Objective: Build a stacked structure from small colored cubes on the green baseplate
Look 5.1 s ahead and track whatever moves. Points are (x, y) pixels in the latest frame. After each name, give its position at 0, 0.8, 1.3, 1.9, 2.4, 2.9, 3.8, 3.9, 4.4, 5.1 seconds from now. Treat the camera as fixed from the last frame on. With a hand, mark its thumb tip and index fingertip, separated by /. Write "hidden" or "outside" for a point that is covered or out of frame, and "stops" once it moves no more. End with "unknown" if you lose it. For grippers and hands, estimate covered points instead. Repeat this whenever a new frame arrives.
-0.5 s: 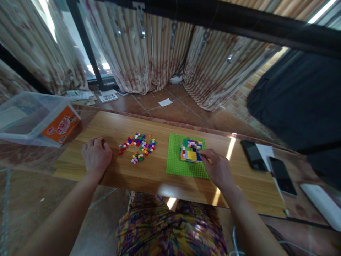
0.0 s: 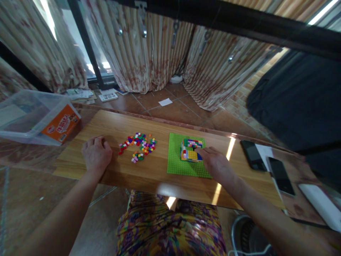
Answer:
small green cube: hidden hidden hidden (141, 158) (140, 159) (163, 169) (202, 154) (202, 154) (201, 151) (200, 151)
right hand: (204, 156)/(194, 154) (201, 151)/(201, 149) (200, 150)/(200, 149) (183, 161)/(179, 159) (141, 161)/(139, 161) (165, 170)/(162, 171) (203, 155)/(204, 152) (202, 154)/(204, 151) (201, 154)/(203, 153) (199, 156)/(202, 154)

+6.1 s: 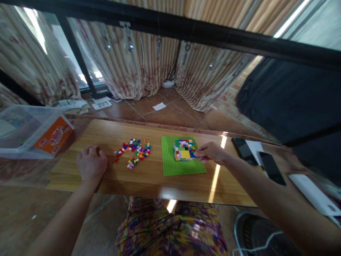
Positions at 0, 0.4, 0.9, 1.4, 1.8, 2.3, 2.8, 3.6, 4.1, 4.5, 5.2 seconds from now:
small yellow cube: hidden hidden hidden hidden hidden hidden (143, 161) (149, 157) (146, 156) (148, 157) (199, 160)

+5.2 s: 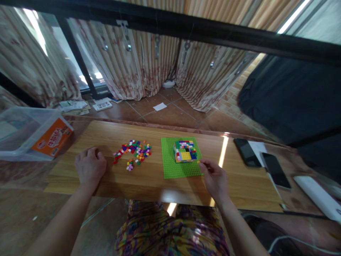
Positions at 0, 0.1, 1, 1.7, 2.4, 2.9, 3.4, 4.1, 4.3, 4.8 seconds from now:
small yellow cube: (200, 161) (200, 159) (195, 154) (194, 152) stops
small light green cube: hidden hidden hidden hidden hidden (138, 165) (167, 172) (198, 157) (196, 156) (195, 154)
right hand: (200, 163)/(198, 163) (202, 161)/(200, 161) (196, 155)/(194, 155) (194, 150)/(194, 150) (190, 155)/(188, 153) (139, 167)/(136, 167) (168, 175)/(166, 174) (199, 157)/(196, 156) (197, 157)/(196, 155) (196, 156)/(197, 154)

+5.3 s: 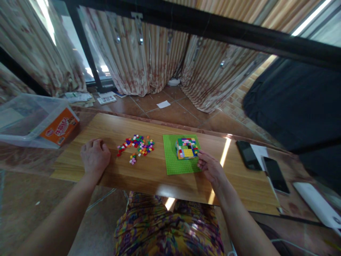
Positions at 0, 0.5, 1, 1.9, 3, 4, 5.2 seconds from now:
small pink cube: hidden (134, 162) (134, 162) (142, 159) (198, 155) (197, 153) (196, 149)
right hand: (197, 155)/(198, 152) (194, 158)/(194, 157) (142, 162)/(138, 163) (143, 160)/(140, 160) (199, 155)/(197, 155) (197, 151)/(197, 149) (198, 149)/(198, 147)

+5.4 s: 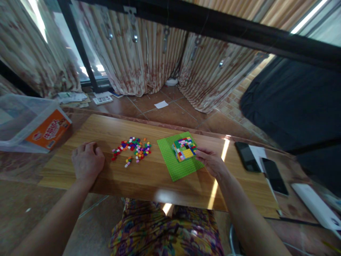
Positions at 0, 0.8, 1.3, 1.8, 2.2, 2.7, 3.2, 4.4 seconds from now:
right hand: (196, 151)/(196, 149) (196, 154)/(197, 152) (198, 155)/(196, 155) (199, 153)/(196, 154) (198, 153)/(196, 154) (196, 151)/(199, 151) (196, 149)/(197, 146) (182, 158)/(189, 139)

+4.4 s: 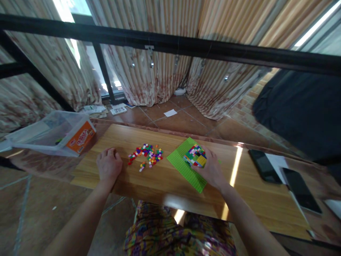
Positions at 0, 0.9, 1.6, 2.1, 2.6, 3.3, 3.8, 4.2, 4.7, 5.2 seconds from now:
small dark red cube: hidden (154, 161) (204, 161) (200, 153) (200, 152) (211, 151) (207, 152) (200, 152) (200, 151) (208, 148)
right hand: (193, 164)/(200, 146) (157, 164)/(153, 166) (204, 163)/(202, 161) (205, 153)/(201, 153) (201, 152)/(201, 151) (213, 151)/(211, 151) (209, 153)/(205, 153) (203, 152)/(198, 150) (202, 151)/(199, 151) (207, 148)/(205, 148)

